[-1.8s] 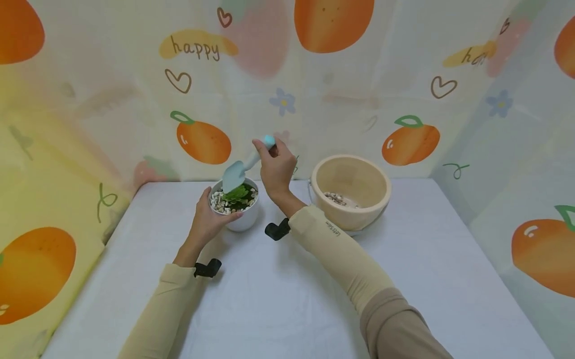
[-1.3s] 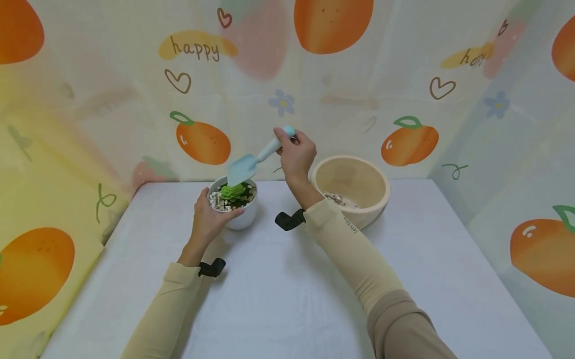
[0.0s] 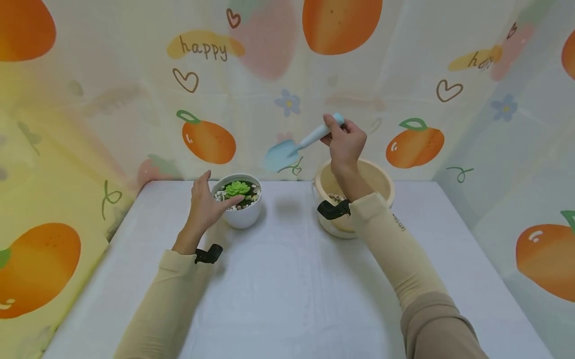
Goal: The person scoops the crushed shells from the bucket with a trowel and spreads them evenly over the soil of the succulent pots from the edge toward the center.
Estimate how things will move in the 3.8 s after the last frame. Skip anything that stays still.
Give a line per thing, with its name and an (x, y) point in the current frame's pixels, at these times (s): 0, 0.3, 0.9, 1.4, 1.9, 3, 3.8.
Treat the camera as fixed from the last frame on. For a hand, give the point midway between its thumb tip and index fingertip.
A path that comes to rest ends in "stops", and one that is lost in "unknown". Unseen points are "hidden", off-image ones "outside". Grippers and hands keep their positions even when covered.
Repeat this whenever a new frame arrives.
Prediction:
light blue trowel: (300, 146) (309, 144) (333, 142) (351, 144) (369, 155) (369, 176) (363, 183)
left hand: (221, 184) (228, 175) (249, 170) (268, 173) (284, 176) (306, 188) (320, 189)
right hand: (319, 117) (331, 114) (361, 113) (381, 117) (396, 129) (383, 149) (354, 166)

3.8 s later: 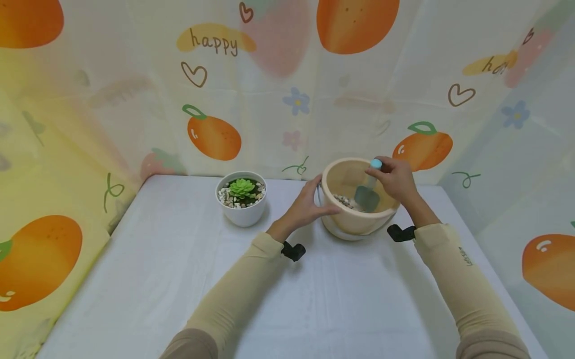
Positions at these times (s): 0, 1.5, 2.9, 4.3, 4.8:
light blue trowel: (370, 185) (349, 189) (359, 187) (383, 180) (381, 180)
right hand: (362, 168) (343, 173) (371, 163) (411, 153) (410, 154)

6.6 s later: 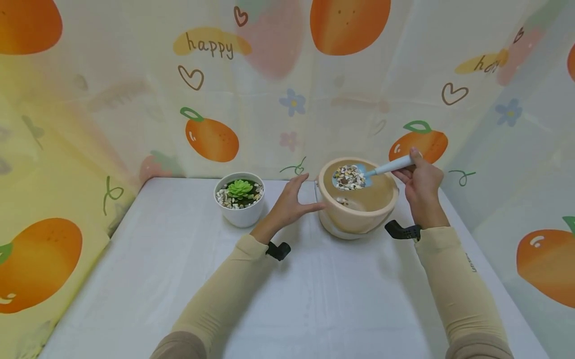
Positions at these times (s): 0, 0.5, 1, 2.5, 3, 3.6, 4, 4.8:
light blue trowel: (370, 173) (366, 170) (356, 168) (321, 162) (306, 162) (288, 163) (279, 166) (262, 173)
left hand: (311, 189) (303, 185) (294, 184) (262, 174) (251, 175) (238, 178) (231, 180) (221, 189)
right hand: (407, 148) (402, 145) (390, 145) (352, 138) (335, 138) (317, 139) (309, 142) (286, 151)

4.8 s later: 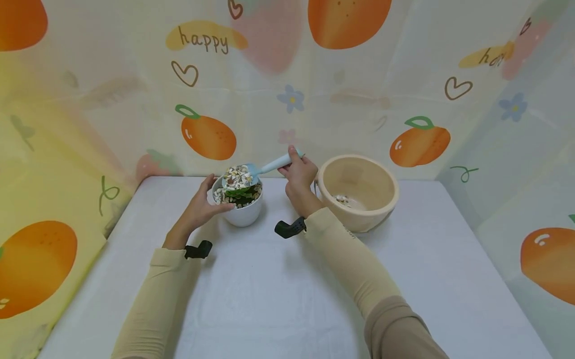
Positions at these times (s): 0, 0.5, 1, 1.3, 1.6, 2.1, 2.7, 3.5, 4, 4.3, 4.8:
left hand: (218, 188) (222, 192) (223, 194) (222, 193) (222, 194) (224, 194) stops
right hand: (284, 149) (277, 149) (270, 151) (267, 151) (270, 153) (270, 154) (266, 155) (263, 155) (268, 155) stops

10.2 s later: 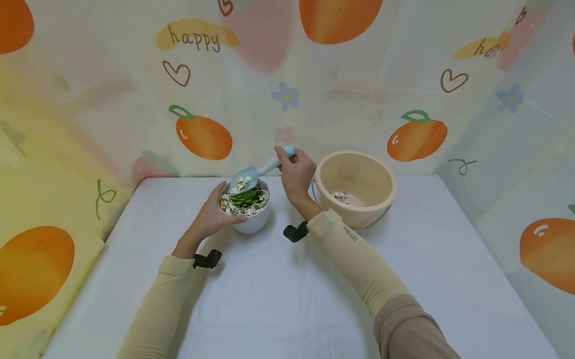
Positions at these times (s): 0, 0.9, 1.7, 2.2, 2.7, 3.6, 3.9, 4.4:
right hand: (274, 152) (262, 154) (271, 153) (272, 149) (265, 152) (270, 154) (272, 154) (267, 155)

